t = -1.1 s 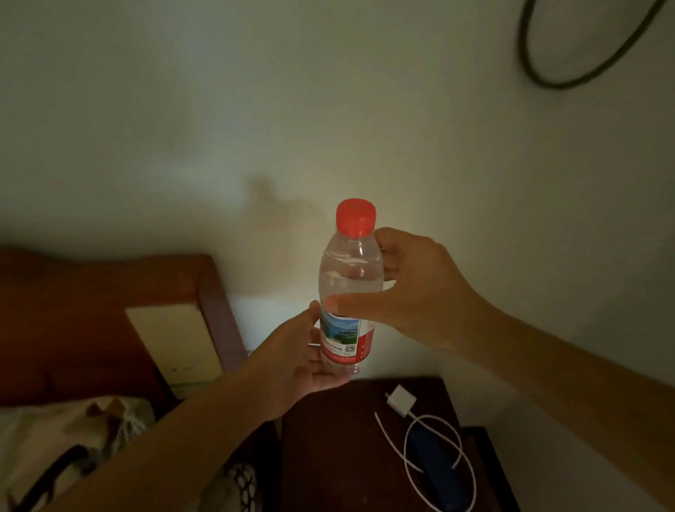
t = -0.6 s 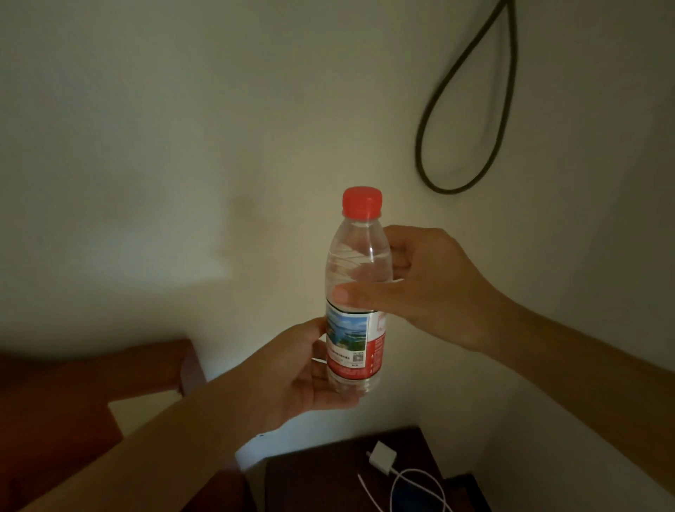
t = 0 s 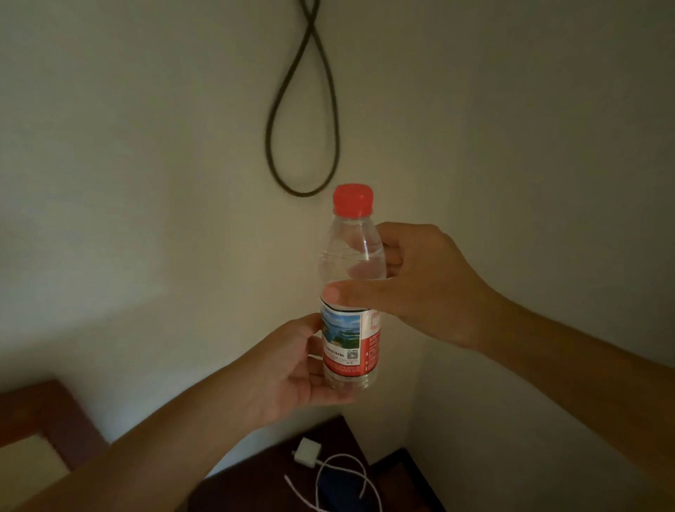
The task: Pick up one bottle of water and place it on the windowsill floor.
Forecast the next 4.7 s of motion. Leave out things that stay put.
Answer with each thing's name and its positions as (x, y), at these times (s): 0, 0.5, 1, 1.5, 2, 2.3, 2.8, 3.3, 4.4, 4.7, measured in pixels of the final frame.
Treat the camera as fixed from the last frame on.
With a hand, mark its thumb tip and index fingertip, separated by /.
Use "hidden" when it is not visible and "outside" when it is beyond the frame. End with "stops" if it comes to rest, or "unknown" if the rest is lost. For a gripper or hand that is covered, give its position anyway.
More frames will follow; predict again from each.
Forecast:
clear water bottle with red cap: (352, 287) outside hidden hidden hidden hidden hidden hidden hidden hidden
left hand: (340, 323)/(352, 342) (614, 400)/(617, 428) unknown
right hand: (329, 291)/(340, 260) outside unknown

